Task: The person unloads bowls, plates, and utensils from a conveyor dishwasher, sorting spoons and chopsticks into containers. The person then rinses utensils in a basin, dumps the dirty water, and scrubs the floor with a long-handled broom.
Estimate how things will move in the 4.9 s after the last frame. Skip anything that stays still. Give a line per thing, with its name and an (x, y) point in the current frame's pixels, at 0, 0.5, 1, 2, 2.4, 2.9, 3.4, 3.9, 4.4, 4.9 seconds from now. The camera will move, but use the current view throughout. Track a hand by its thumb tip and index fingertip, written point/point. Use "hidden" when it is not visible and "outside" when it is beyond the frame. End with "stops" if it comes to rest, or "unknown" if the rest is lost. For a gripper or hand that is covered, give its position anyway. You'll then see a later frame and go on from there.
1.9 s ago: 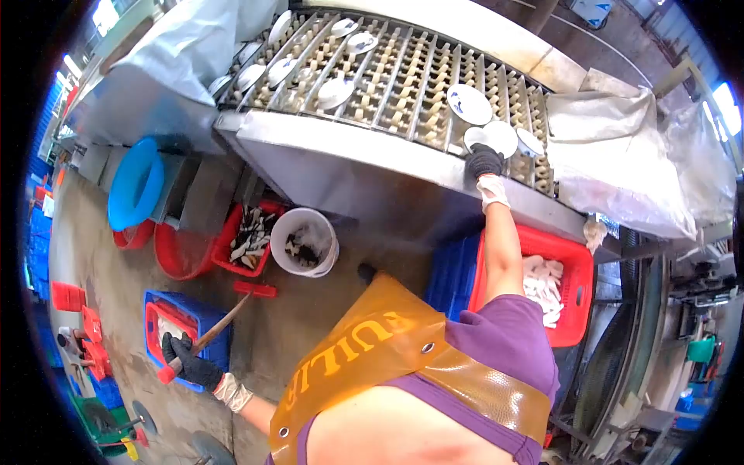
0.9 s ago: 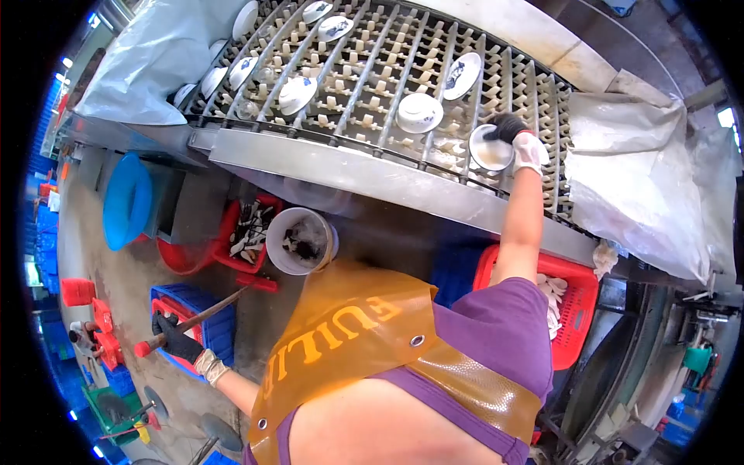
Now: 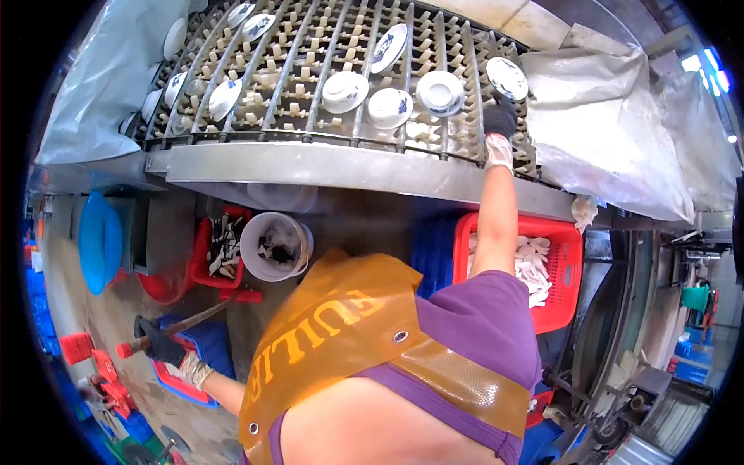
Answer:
long wooden-handled broom with red head: (192, 321) (205, 326) (208, 324) (225, 331) (235, 353) (261, 389) (270, 442) (283, 451) (253, 399) (219, 311)
small white plate with blue pattern: (507, 78) (507, 78) (496, 75) (471, 74) stops
left hand: (143, 322)/(142, 318) (152, 346)/(147, 340) (159, 331)/(155, 326) (168, 391)/(162, 388) (181, 410)/(173, 407) (253, 453)/(245, 450) outside outside outside (203, 410)/(201, 411)
right hand: (491, 104)/(496, 95) (512, 147)/(523, 132) (489, 85)/(509, 84) (478, 43)/(474, 25) (478, 49)/(471, 30) (414, 18)/outside (307, 365)/(301, 361) (259, 380)/(263, 381) (241, 335)/(245, 339) (218, 251)/(218, 254)

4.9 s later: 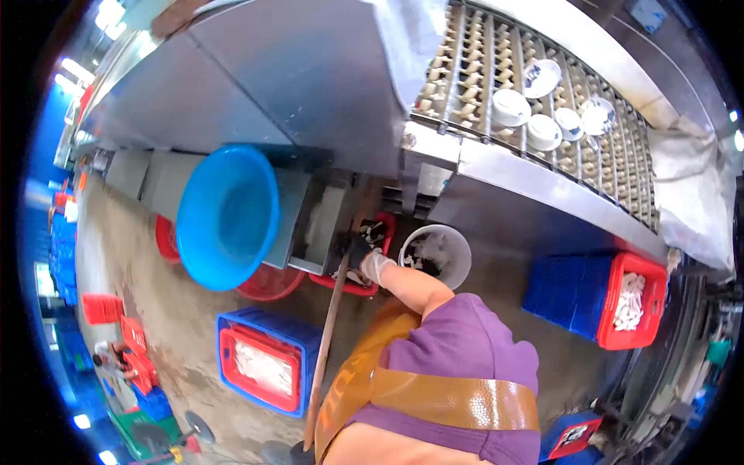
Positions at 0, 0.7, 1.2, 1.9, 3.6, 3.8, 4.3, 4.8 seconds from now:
long wooden-handled broom with red head: (334, 308) (354, 243) (362, 266) (386, 245) (419, 245) (424, 255) (412, 287) (422, 243)
left hand: (286, 417)/(280, 418) (354, 300)/(341, 306) (320, 380)/(310, 382) (376, 321)/(364, 319) (429, 307)/(421, 302) (417, 333)/(408, 330) (393, 369)/(386, 363) (414, 293)/(410, 291)
right hand: (337, 242)/(336, 245) (362, 193)/(363, 196) (348, 272)/(350, 274) (389, 189)/(393, 189) (417, 194)/(421, 188) (422, 213)/(426, 206) (409, 267)/(413, 265) (422, 189)/(426, 188)

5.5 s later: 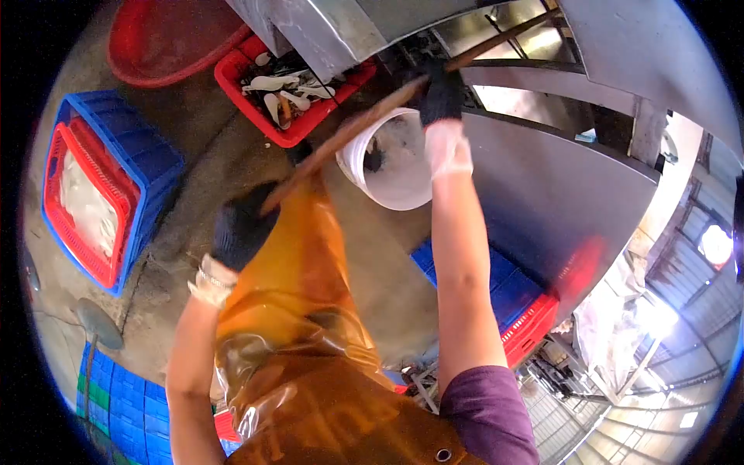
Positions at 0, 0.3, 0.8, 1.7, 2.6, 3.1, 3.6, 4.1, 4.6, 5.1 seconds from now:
long wooden-handled broom with red head: (395, 100) (390, 127) (349, 146) outside outside (500, 267) (496, 219) (475, 202) (384, 441) outside
left hand: (275, 211)/(275, 191) (272, 277)/(270, 255) (164, 310)/(157, 280) unknown
right hand: (433, 62)/(425, 61) (409, 85)/(405, 89) (386, 103)/(387, 92) outside (480, 178)/(473, 202) (548, 77)/(546, 79) (499, 96)/(495, 95) (474, 94)/(468, 86) (381, 292)/(367, 292) (359, 444)/(339, 440)

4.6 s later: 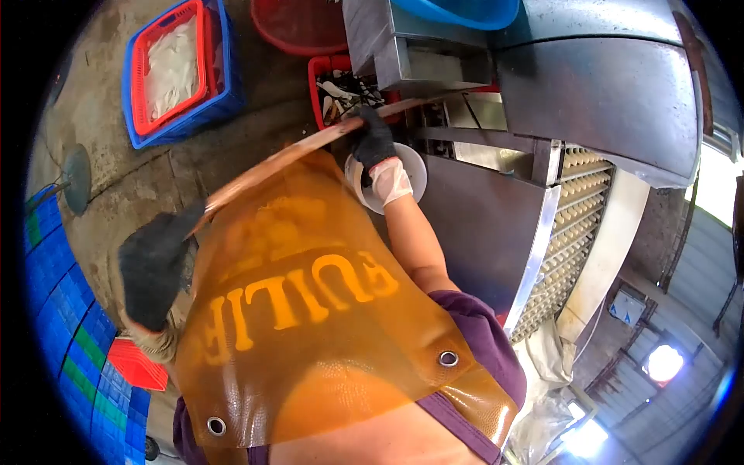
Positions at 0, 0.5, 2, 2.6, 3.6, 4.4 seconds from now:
long wooden-handled broom with red head: (331, 134) (254, 153) (228, 225) (320, 177) (192, 280) (173, 319)
left hand: (183, 244)/(198, 207) (88, 271)/(86, 237) (116, 371)/(95, 350) (206, 275)/(205, 255) unknown
right hand: (366, 109)/(359, 110) (320, 123)/(311, 120) (297, 147)/(301, 154) (392, 134)/(397, 124) (202, 253)/(199, 260) (441, 240)/(445, 236)

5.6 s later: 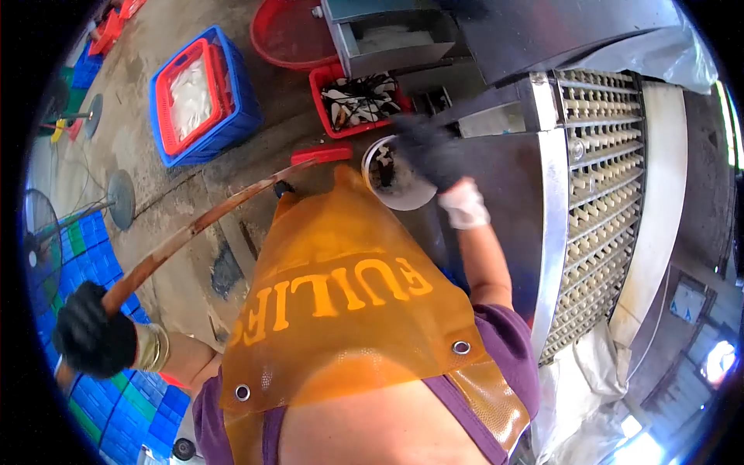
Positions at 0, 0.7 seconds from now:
long wooden-handled broom with red head: (207, 219) (189, 257)
left hand: (67, 341)/(88, 343) (125, 427)/(112, 415)
right hand: (407, 148)/(405, 121) (283, 165)/(278, 157)

